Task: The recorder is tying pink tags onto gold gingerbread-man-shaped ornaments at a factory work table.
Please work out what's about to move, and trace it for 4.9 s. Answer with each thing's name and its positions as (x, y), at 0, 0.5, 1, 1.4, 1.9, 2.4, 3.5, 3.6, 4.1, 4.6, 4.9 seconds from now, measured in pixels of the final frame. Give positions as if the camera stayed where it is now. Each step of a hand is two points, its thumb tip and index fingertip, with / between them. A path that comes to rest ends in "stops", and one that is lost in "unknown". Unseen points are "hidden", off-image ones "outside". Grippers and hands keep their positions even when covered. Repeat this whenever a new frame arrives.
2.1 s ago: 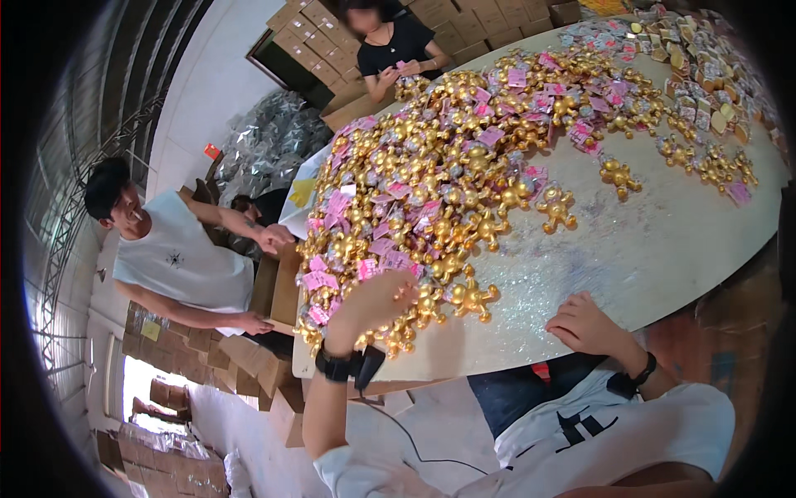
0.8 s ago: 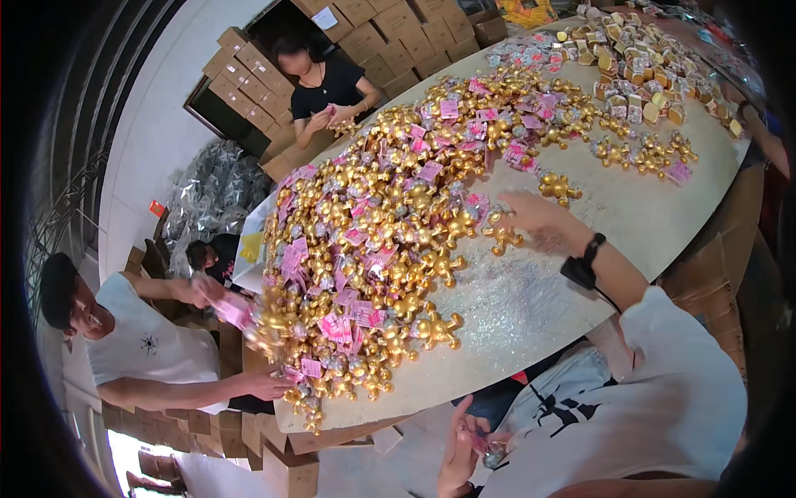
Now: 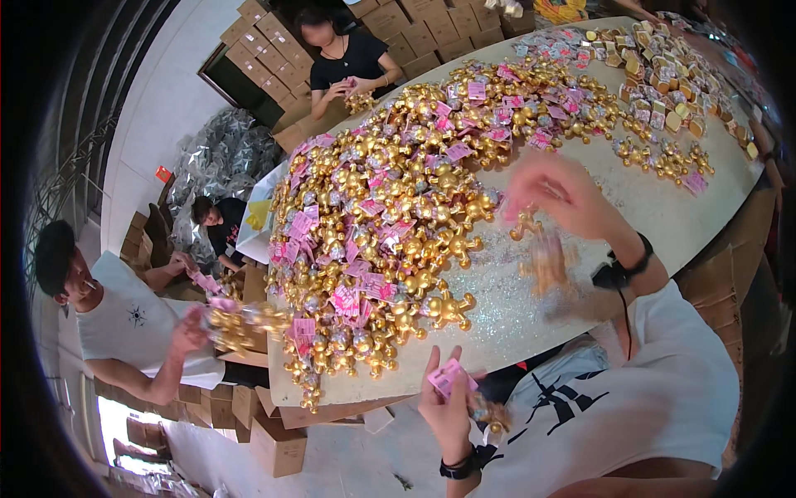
bunch of gold ornaments with pink tags: (479, 405) (501, 392) (491, 388) (479, 385) (463, 400) (456, 385) (424, 385) (420, 386) (414, 401) (434, 391) (439, 363)
left hand: (459, 371)/(427, 350) (425, 365)/(478, 324) (469, 349)/(476, 349) (447, 344)/(456, 348) (433, 375)/(444, 363) (429, 366)/(429, 350) (392, 356)/(395, 351) (388, 360)/(392, 352) (342, 416)/(370, 370) (390, 383)/(391, 367) (370, 392)/(405, 340)
right hand: (523, 200)/(517, 196) (490, 324)/(474, 312) (493, 207)/(490, 185) (499, 163)/(490, 151) (485, 390)/(472, 387) (403, 233)/(402, 226) (387, 362)/(386, 353) (375, 369)/(378, 359) (366, 241)/(359, 215) (370, 174)/(364, 166) (530, 308)/(511, 334)

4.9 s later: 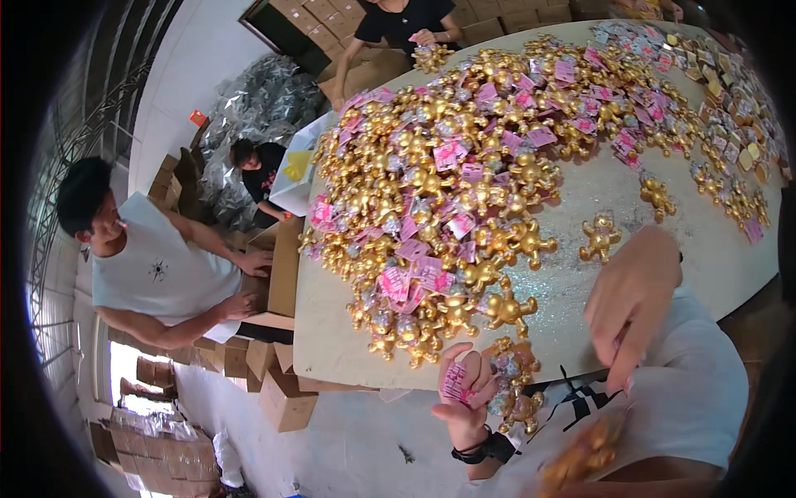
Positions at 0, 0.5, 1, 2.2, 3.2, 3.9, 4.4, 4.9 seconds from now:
bunch of gold ornaments with pink tags: (504, 383) (510, 369) (490, 357) (554, 439) (533, 418) (520, 392) (504, 375) (507, 374)
left hand: (427, 411)/(467, 349) (489, 354)/(482, 315) (473, 350)/(477, 336) (567, 478)/(538, 407) (569, 422)/(503, 404) (545, 448)/(527, 348) (550, 398)/(524, 340) (550, 392)/(524, 344)
right hand: (627, 361)/(606, 388) (478, 338)/(475, 332) (474, 179)/(474, 167) (560, 430)/(542, 447) (571, 391)/(565, 394) (557, 409)/(550, 408) (533, 393)/(519, 391) (538, 386)/(527, 385)

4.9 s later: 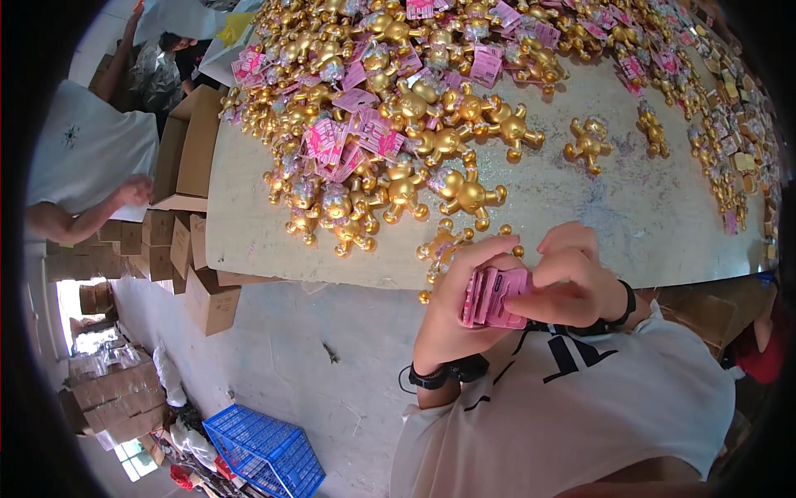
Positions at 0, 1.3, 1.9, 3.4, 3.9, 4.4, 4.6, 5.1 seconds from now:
bunch of gold ornaments with pink tags: (479, 280) (539, 349) (571, 353) (565, 334) (562, 341) (561, 343) (559, 344) (558, 348)
thin tying string: hidden hidden hidden (559, 288) (551, 303) (555, 296) (553, 302) (554, 319)
left hand: (529, 313)/(508, 240) (516, 355)/(511, 310) (566, 342)/(556, 353) (495, 250)/(536, 266) (494, 254)/(537, 272) (497, 259)/(540, 280) (499, 260)/(540, 283) (515, 280)/(553, 294)
right hand: (519, 304)/(511, 301) (467, 404)/(450, 366) (648, 300)/(645, 290) (564, 294)/(567, 285) (555, 307)/(563, 301) (566, 302)/(573, 298) (567, 305)/(574, 302) (562, 323)/(571, 318)

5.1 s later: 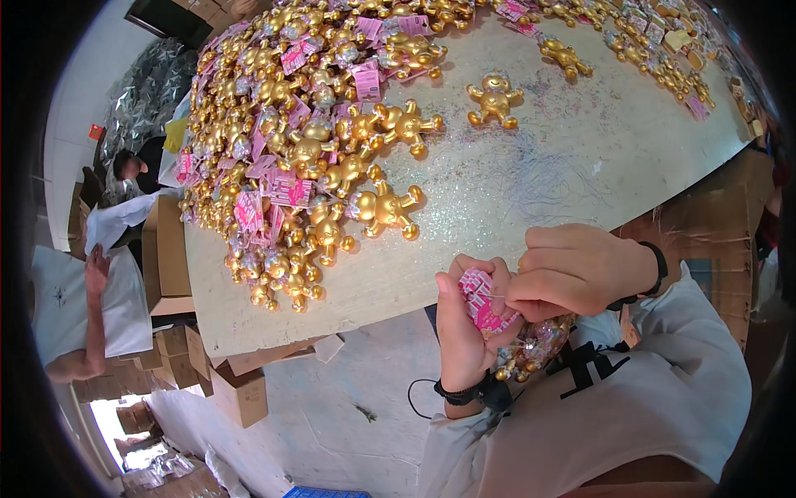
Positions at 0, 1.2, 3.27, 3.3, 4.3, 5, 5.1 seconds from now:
bunch of gold ornaments with pink tags: (520, 334) (527, 352) (520, 360) stops
thin tying string: (500, 300) hidden hidden hidden (517, 336) stops
left hand: (430, 273)/(487, 272) (533, 339)/(516, 282) (439, 329)/(508, 287) (439, 329)/(507, 287) (458, 347)/(511, 292) (461, 349)/(512, 297) (465, 351)/(516, 299)
right hand: (519, 302)/(519, 291) (529, 324)/(519, 311) (532, 344)/(536, 331) (533, 346)/(535, 332) (531, 347)/(534, 331) (536, 350)/(537, 334) (537, 350)/(538, 334)

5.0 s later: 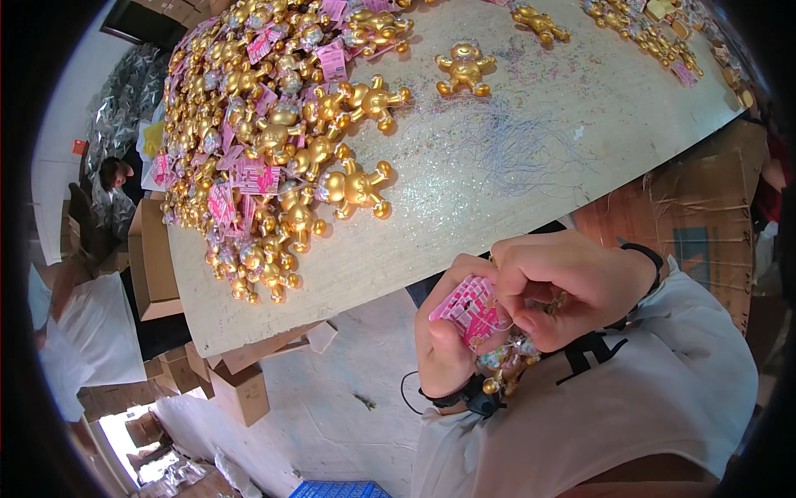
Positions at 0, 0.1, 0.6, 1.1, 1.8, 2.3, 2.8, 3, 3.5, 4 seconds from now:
bunch of gold ornaments with pink tags: (495, 342) (495, 343) (494, 343) (494, 342) (497, 338) (494, 318) (492, 306) (492, 316) (496, 314) (494, 305)
thin tying string: (496, 320) (498, 321) (493, 312) hidden hidden (508, 304) (537, 324) (515, 334) (503, 335) (497, 325)
left hand: (426, 333)/(490, 273) (432, 336)/(494, 275) (440, 335)/(490, 266) (435, 338)/(489, 268) (433, 330)/(492, 264) (492, 351)/(482, 259) (555, 375)/(473, 301) (449, 336)/(468, 279) (411, 298)/(476, 296) (431, 322)/(485, 295)
right hand: (518, 330)/(517, 312) (519, 330)/(518, 312) (507, 321)/(509, 300) (493, 312)/(499, 288) (489, 309)/(502, 282) (496, 315)/(507, 288) (528, 324)/(519, 297) (510, 324)/(497, 320) (505, 327)/(492, 315) (504, 319)/(487, 305)

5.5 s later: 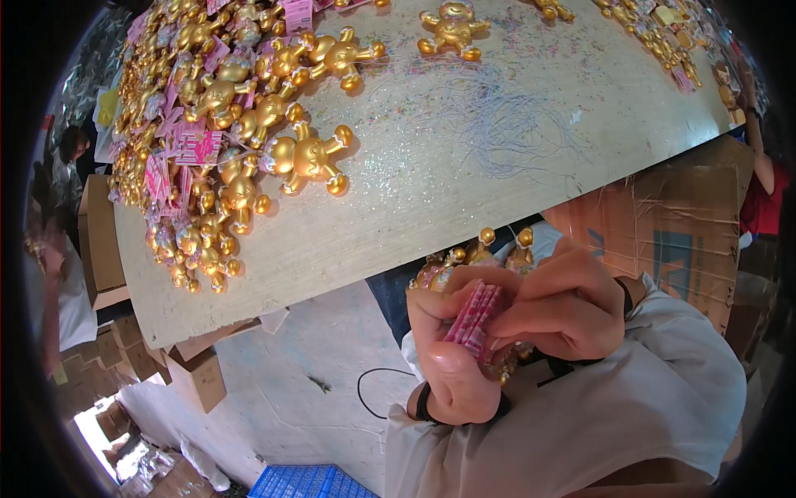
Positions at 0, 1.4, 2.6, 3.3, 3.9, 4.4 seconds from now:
bunch of gold ornaments with pink tags: (485, 311) (525, 388) (254, 180) (179, 58) (119, 89) hidden
left hand: (429, 360)/(465, 300) (487, 337)/(490, 323) (180, 165)/(178, 168) unknown
right hand: (488, 326)/(495, 318) (546, 373)/(543, 358) (592, 49)/(567, 36) unknown

